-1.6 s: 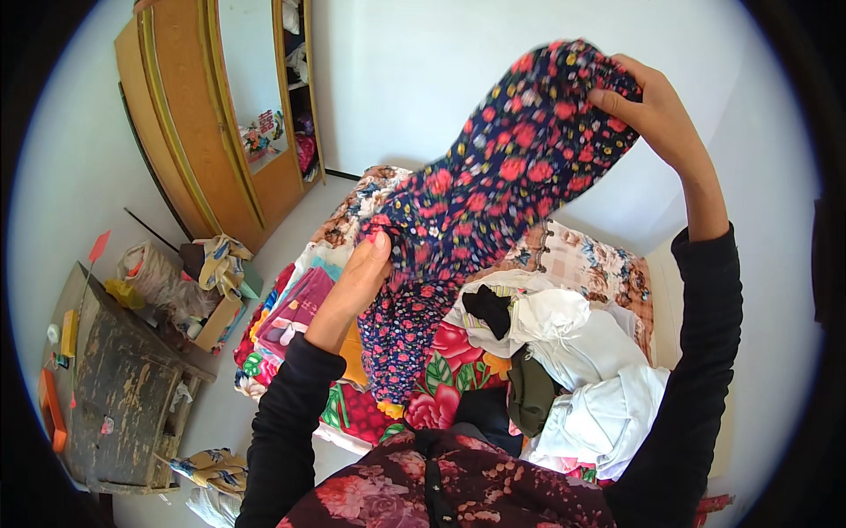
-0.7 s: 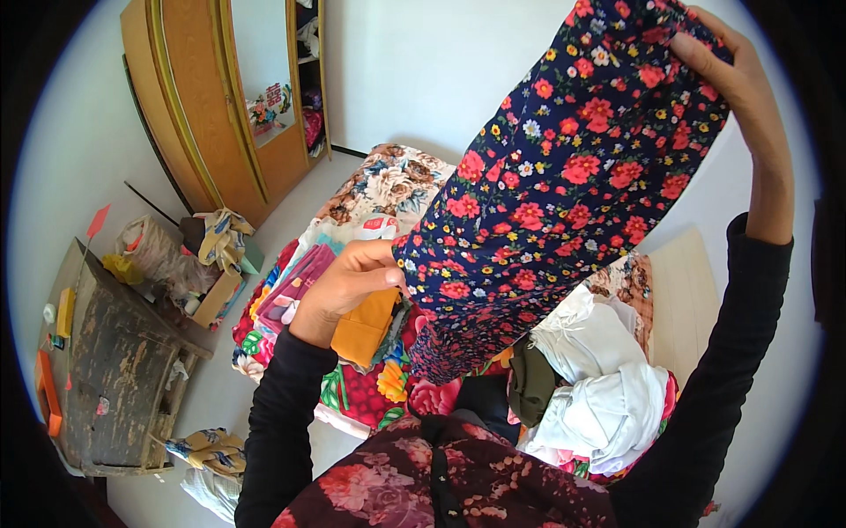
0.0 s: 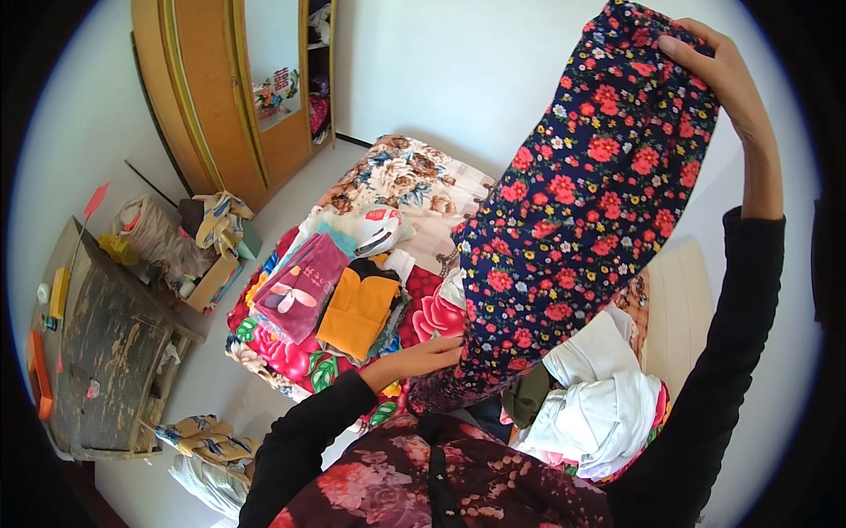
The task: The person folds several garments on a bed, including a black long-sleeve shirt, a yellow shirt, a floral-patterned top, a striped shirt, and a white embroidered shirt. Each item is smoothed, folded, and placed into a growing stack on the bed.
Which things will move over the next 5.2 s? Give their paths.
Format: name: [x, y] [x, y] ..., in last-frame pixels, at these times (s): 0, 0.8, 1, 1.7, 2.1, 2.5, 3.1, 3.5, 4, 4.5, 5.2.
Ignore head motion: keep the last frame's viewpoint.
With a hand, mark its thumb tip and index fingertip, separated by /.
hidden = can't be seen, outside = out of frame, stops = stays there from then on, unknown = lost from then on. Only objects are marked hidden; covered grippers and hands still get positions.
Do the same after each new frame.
navy floral pants: [549, 257] [531, 298] [493, 318] [452, 328] [457, 305] [458, 284] [479, 277] [480, 289] [465, 318] [487, 286] [473, 308]
left hand: [463, 353]/[478, 350] [453, 388]/[487, 365] [446, 339]/[477, 321] [432, 294]/[452, 300] [444, 280]/[452, 272] [454, 253]/[456, 248] [463, 265]/[463, 248] [474, 258]/[475, 250] [478, 269]/[485, 254] [374, 337]/[381, 342] [376, 304]/[394, 296]
right hand: [664, 46]/[662, 44] [616, 147]/[629, 150] [565, 223]/[589, 202] [465, 329]/[443, 310] [502, 280]/[485, 271] [496, 268]/[488, 263] [509, 273]/[508, 253] [525, 278]/[530, 268] [499, 283]/[500, 261] [492, 256]/[500, 249] [576, 267]/[569, 267]

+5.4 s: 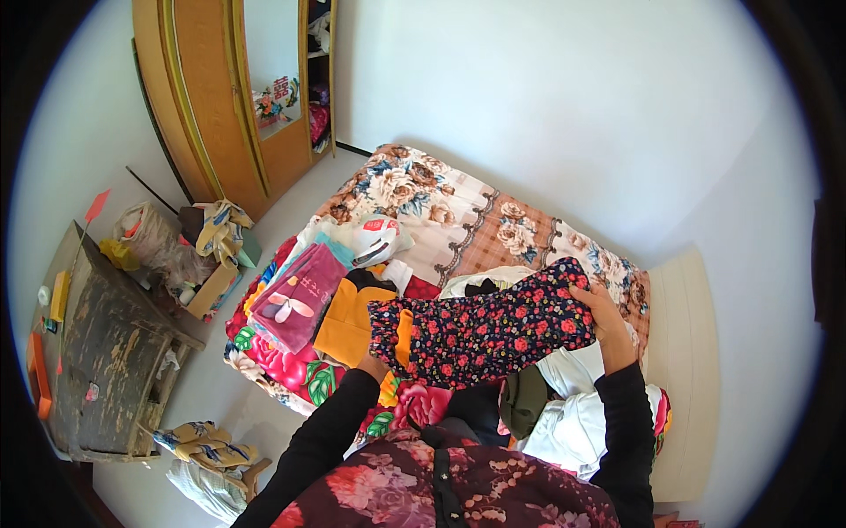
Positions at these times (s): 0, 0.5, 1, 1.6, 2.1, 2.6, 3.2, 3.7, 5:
navy floral pants: [478, 333] [438, 329] [429, 365] [407, 294] [365, 315] [360, 324] stops
small black garment: [481, 286] [481, 286] [481, 286] [481, 286] [481, 286] [481, 286] [481, 286] [490, 298] [461, 295]
left hand: [389, 318]/[406, 310] [411, 325]/[430, 312] [412, 327]/[433, 334] [381, 301]/[388, 294] [337, 342]/[326, 333] [368, 355]/[363, 331] [349, 387]/[345, 369] [354, 427]/[346, 422] [394, 272]/[407, 263]
right hand: [572, 288]/[565, 287] [434, 339]/[430, 330] [438, 349]/[439, 328] [473, 361]/[470, 353] [514, 408]/[510, 406] [510, 425]/[508, 423] [489, 347]/[489, 348] [478, 326]/[480, 335] [528, 294]/[528, 285]

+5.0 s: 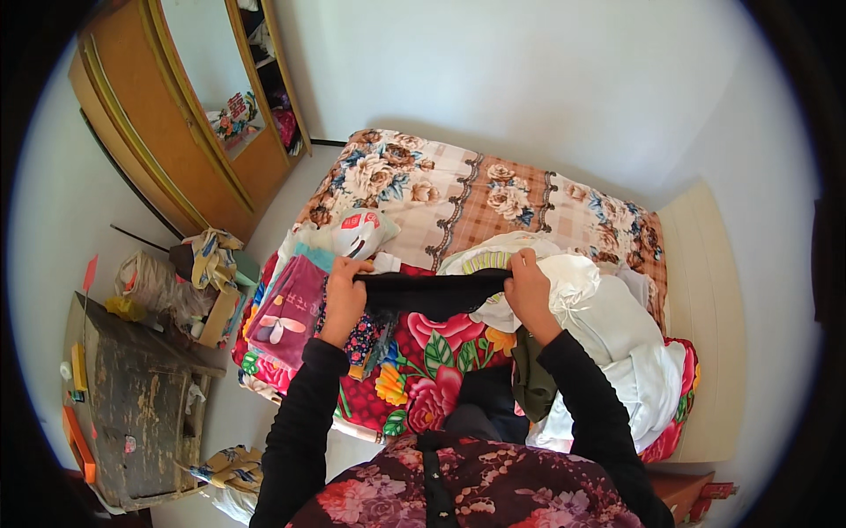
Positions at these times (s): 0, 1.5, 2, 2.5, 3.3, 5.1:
small black garment: [434, 293] [339, 304] [343, 331] [351, 330] [360, 339] [335, 345]
left hand: [357, 282]/[368, 269] [284, 354]/[280, 344] [316, 391]/[314, 378] [337, 381]/[335, 372] [338, 389]/[342, 389] [307, 345]/[308, 338]
right hand: [514, 276]/[512, 267] [410, 296]/[417, 299] [419, 344]/[416, 352] [391, 359]/[384, 374] [413, 335]/[409, 334] [342, 340]/[323, 319]

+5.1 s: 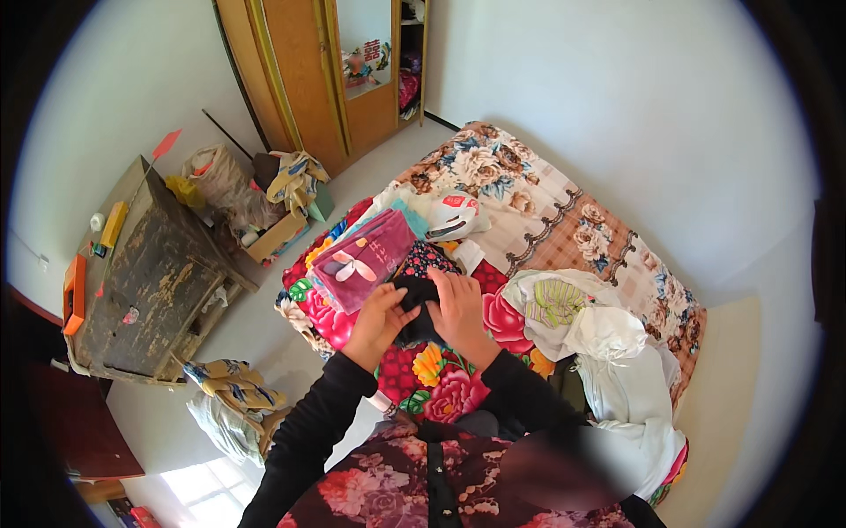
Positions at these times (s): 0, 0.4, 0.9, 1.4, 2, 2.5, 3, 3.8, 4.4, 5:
small black garment: [418, 304] [442, 318] [474, 312] [454, 318] [437, 334] [433, 327] [414, 293] stops
left hand: [401, 292]/[403, 286] [385, 302]/[394, 300] [452, 345]/[440, 286] [431, 308]/[441, 307] [403, 338]/[404, 325] [405, 320]/[409, 311] [386, 340]/[389, 329] [397, 394]/[394, 393] [399, 414]/[396, 416] [459, 370]/[458, 353]
right hand: [439, 301]/[434, 274] [467, 295]/[468, 283] [486, 298]/[507, 292] [507, 304]/[478, 292] [465, 343]/[476, 321] [465, 329]/[467, 317] [457, 351]/[458, 338] [536, 390]/[533, 393] [536, 334]/[536, 332] [509, 363]/[498, 367]

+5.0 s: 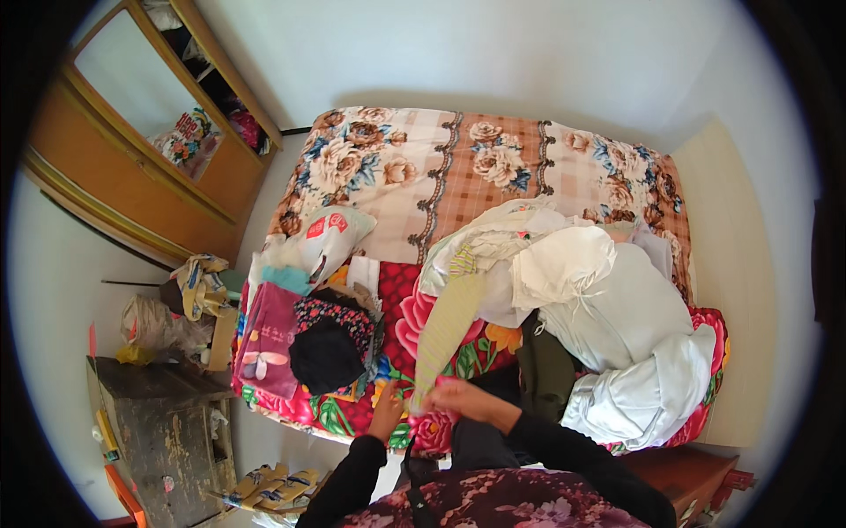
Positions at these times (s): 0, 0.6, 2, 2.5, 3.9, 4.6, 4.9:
green striped shirt: [447, 323] [367, 401] [355, 484] [371, 513] [420, 400] [455, 385] [442, 383]
left hand: [408, 403]/[400, 385] [340, 406]/[353, 392] [362, 494]/[397, 419] [357, 508]/[369, 487] [334, 306]/[325, 300] [351, 382]/[357, 377] [361, 397]/[363, 394]
right hand: [438, 394]/[429, 401] [420, 428]/[411, 430] [373, 502]/[358, 463] [432, 498]/[427, 478] [583, 308]/[595, 300] [542, 411]/[541, 405] [499, 430]/[497, 426]

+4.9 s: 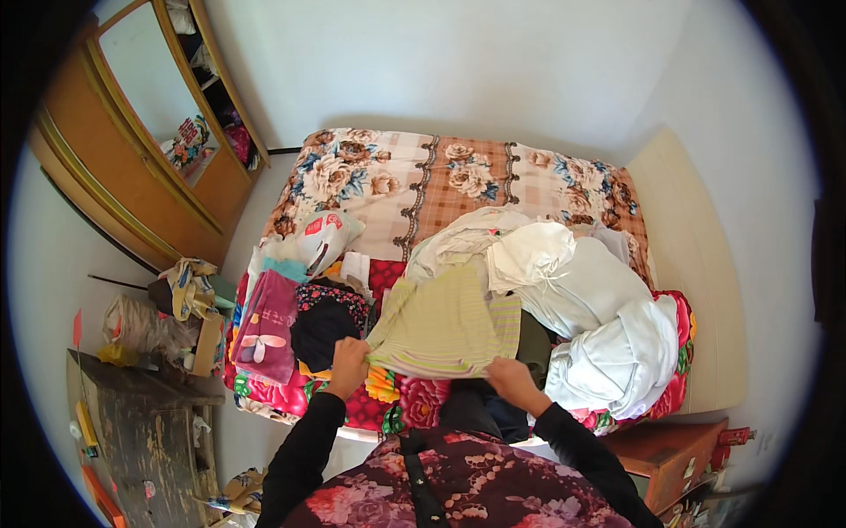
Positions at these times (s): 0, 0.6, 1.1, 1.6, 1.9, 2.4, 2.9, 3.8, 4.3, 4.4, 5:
green striped shirt: [440, 325] [429, 339] [433, 328] [419, 330] [419, 330] [415, 333] [417, 327] [417, 326] [424, 324] [425, 323] [413, 326]
left hand: [363, 359]/[367, 353] [375, 292]/[370, 290] [392, 293]/[384, 286] [404, 402]/[404, 403] [381, 436]/[383, 435] [386, 420]/[383, 410] [398, 420]/[396, 414] [425, 413]/[424, 407] [446, 413]/[444, 395] [448, 408]/[446, 389] [423, 394]/[420, 393]
right hand: [491, 376]/[489, 372] [493, 289]/[498, 292] [481, 286]/[483, 285] [433, 340]/[435, 343] [384, 362]/[386, 362] [392, 339]/[391, 338] [400, 345]/[395, 340] [433, 336]/[430, 334] [409, 347]/[409, 339] [408, 347]/[409, 341] [404, 268]/[403, 267]

